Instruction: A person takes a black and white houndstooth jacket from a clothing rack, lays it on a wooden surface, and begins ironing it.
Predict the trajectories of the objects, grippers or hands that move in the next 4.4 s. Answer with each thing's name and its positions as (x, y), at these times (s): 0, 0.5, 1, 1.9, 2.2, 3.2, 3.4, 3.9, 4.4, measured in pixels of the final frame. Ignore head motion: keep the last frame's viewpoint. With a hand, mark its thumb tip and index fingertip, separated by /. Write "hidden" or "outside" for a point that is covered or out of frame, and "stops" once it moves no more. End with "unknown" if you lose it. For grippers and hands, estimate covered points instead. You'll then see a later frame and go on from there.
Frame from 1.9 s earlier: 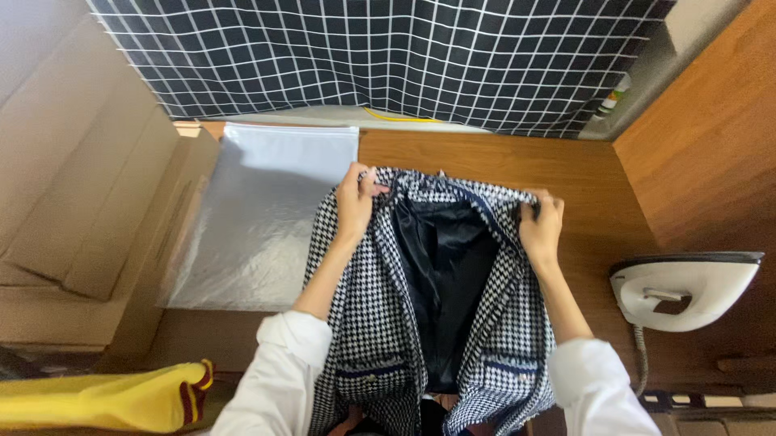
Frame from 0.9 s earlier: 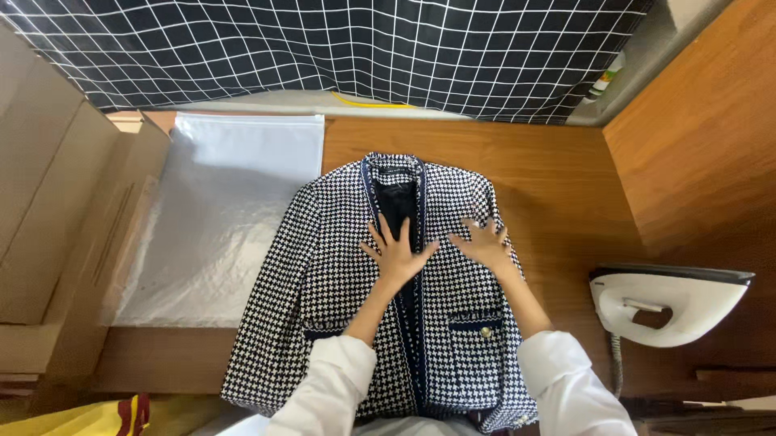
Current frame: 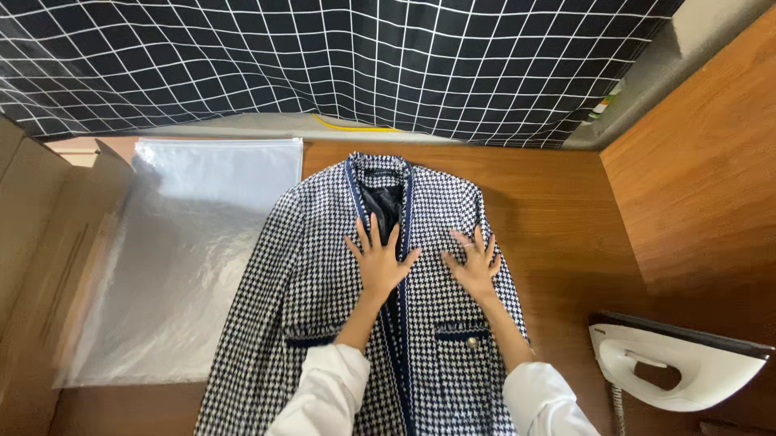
black and white houndstooth jacket: (386, 303) (389, 312) (391, 332) (367, 288) (368, 290) (368, 290) (372, 289) (369, 273) (365, 274)
left hand: (420, 249)/(398, 223) (284, 255)/(264, 242) (319, 313)/(287, 295) (391, 275)/(379, 280) (399, 283)/(391, 286) (400, 272)/(376, 257) (405, 259)/(395, 243) (385, 247)/(385, 243) (391, 214)/(389, 203)
right hand: (442, 251)/(452, 230) (469, 271)/(501, 240) (460, 300)/(498, 271) (465, 283)/(494, 261) (484, 287)/(491, 269) (512, 304)/(519, 279) (476, 296)/(478, 276) (454, 251)/(458, 236) (439, 223)/(437, 212)

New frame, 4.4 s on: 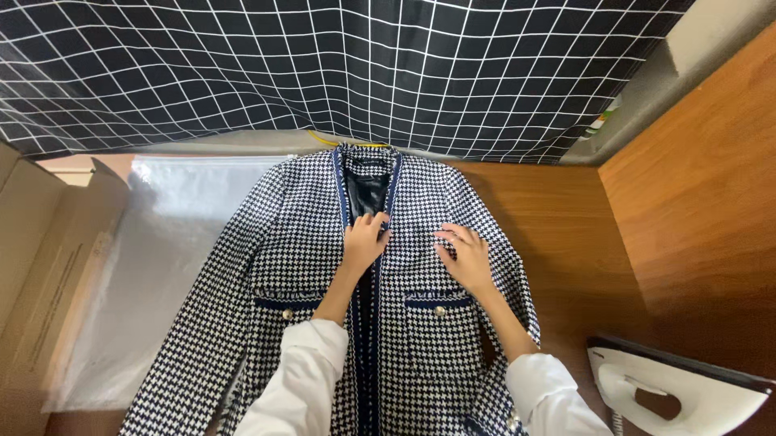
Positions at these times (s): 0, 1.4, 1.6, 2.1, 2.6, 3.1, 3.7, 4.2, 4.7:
black and white houndstooth jacket: (361, 297) (364, 295) (360, 291) (363, 302) (376, 330) (368, 323) (349, 333) (352, 321) (339, 315)
left hand: (388, 234)/(386, 223) (451, 286)/(434, 263) (451, 287)/(435, 265) (472, 298)/(456, 277) (529, 359)/(517, 329) (501, 348)/(502, 338) (255, 336)/(259, 326) (178, 350)/(160, 347) (198, 289)/(185, 278)
right hand: (437, 246)/(435, 234) (475, 287)/(495, 263) (492, 309)/(517, 289) (553, 374)/(553, 354) outside/(598, 419) (562, 413)/(559, 391) (343, 353)/(333, 346) (236, 329)/(231, 315) (233, 295)/(230, 281)

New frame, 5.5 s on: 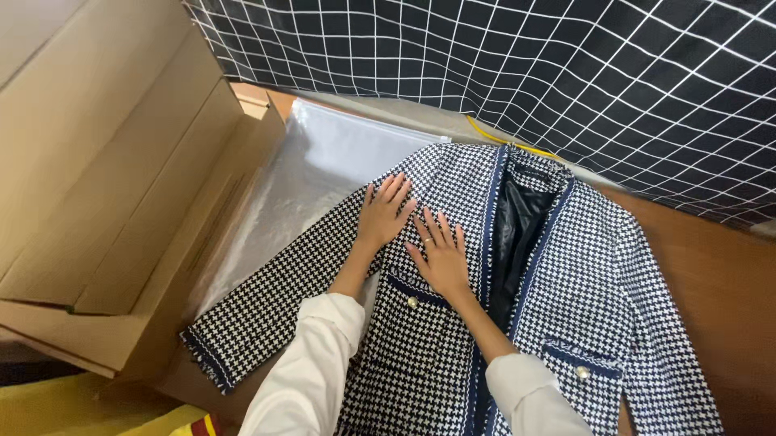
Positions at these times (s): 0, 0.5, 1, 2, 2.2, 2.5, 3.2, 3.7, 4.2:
white clothes iron: outside outside outside outside outside outside outside (589, 365) (560, 304)
left hand: (416, 204)/(410, 181) (413, 212)/(410, 198) (549, 349)/(538, 327) (568, 389)/(561, 367) (570, 387)/(561, 364) (568, 384)/(559, 359) (517, 343)/(511, 321) (546, 298)/(546, 281) (537, 268)/(535, 260)
right hand: (407, 246)/(414, 219) (534, 255)/(527, 247) outside outside outside outside outside (630, 371)/(625, 368) (600, 289)/(599, 290)

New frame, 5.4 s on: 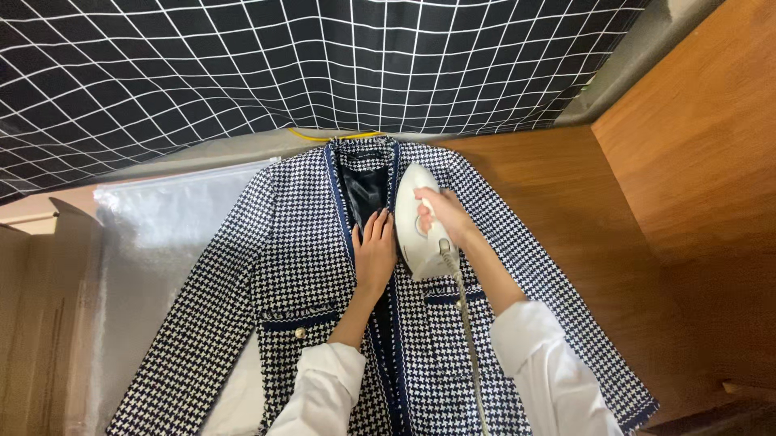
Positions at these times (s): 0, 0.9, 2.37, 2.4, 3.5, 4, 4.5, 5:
white clothes iron: (424, 222) (435, 212) (425, 199) (425, 198) (431, 276) (484, 269) (449, 290) (491, 271)
left hand: (392, 234)/(391, 216) (392, 229)/(387, 216) (391, 211)/(388, 203) (391, 211)/(388, 202) (392, 251)/(389, 240) (396, 252)/(395, 236) (405, 269)/(403, 250) (399, 270)/(398, 248)
right hand: (412, 194)/(417, 198) (422, 180)/(427, 188) (409, 169)/(417, 177) (408, 167)/(417, 176) (408, 241)/(421, 242) (463, 236)/(476, 232) (425, 263)/(434, 254) (466, 246)/(483, 228)

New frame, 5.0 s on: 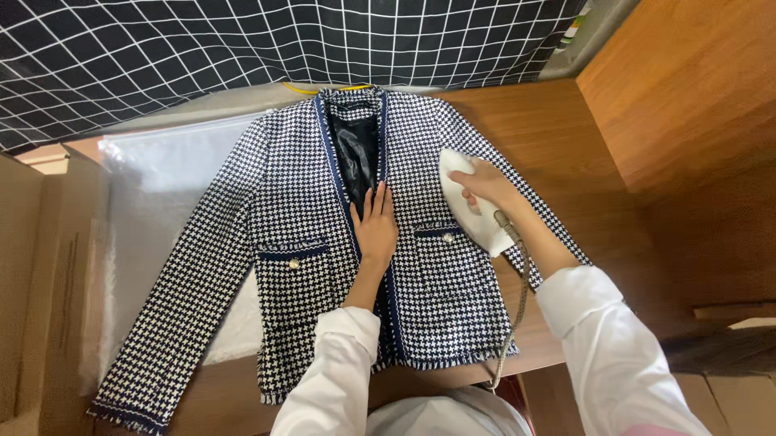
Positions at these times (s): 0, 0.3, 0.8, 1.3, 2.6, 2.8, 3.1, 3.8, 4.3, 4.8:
white clothes iron: (474, 202) (488, 206) (418, 246) (418, 275) (448, 344) (452, 351) (441, 321) (480, 379) (485, 403) (480, 395)
left hand: (390, 207)/(388, 187) (389, 208)/(390, 192) (381, 231)/(380, 211) (384, 238)/(384, 216) (388, 237)/(388, 214) (391, 245)/(389, 223) (394, 276)/(397, 255) (401, 279)/(401, 262) (399, 297)/(402, 284) (400, 301)/(401, 285)
right hand: (450, 177)/(468, 165) (468, 177)/(485, 167) (404, 202)/(411, 214) (405, 239)/(412, 249) (424, 317)/(421, 290) (432, 319)/(427, 291) (421, 289)/(422, 262) (455, 361)/(439, 327) (448, 392)/(428, 359) (442, 392)/(424, 354)

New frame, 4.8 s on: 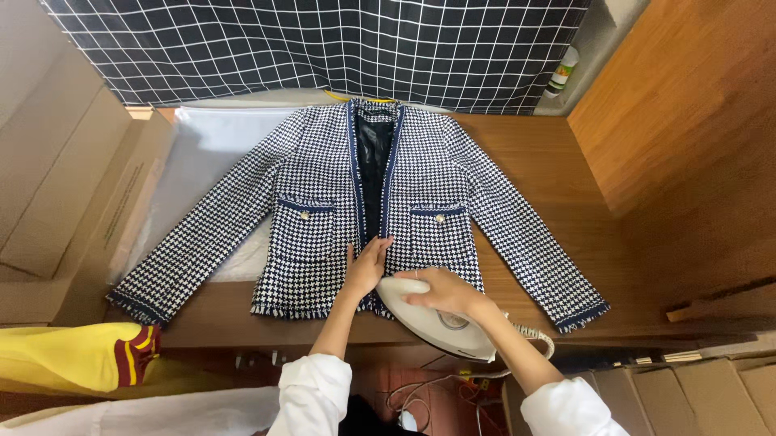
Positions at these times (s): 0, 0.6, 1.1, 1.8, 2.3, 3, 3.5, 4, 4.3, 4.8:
white clothes iron: (436, 317) (452, 299) (446, 289) (454, 296) (502, 303) (478, 281) (480, 250) (478, 247) (469, 229) (471, 252)
left hand: (384, 251)/(388, 241) (381, 249)/(390, 241) (383, 251)/(389, 239) (392, 252)/(392, 242) (395, 254)/(388, 248) (433, 249)/(430, 233) (424, 240)/(428, 227) stops
right hand: (403, 304)/(395, 280) (425, 270)/(421, 247) (417, 257)/(418, 239) (426, 259)/(430, 243) (478, 261)/(486, 246) (467, 234)/(486, 229) (480, 226)/(486, 207) (467, 222)/(475, 202) (464, 202)/(471, 182) (464, 228)/(471, 205)

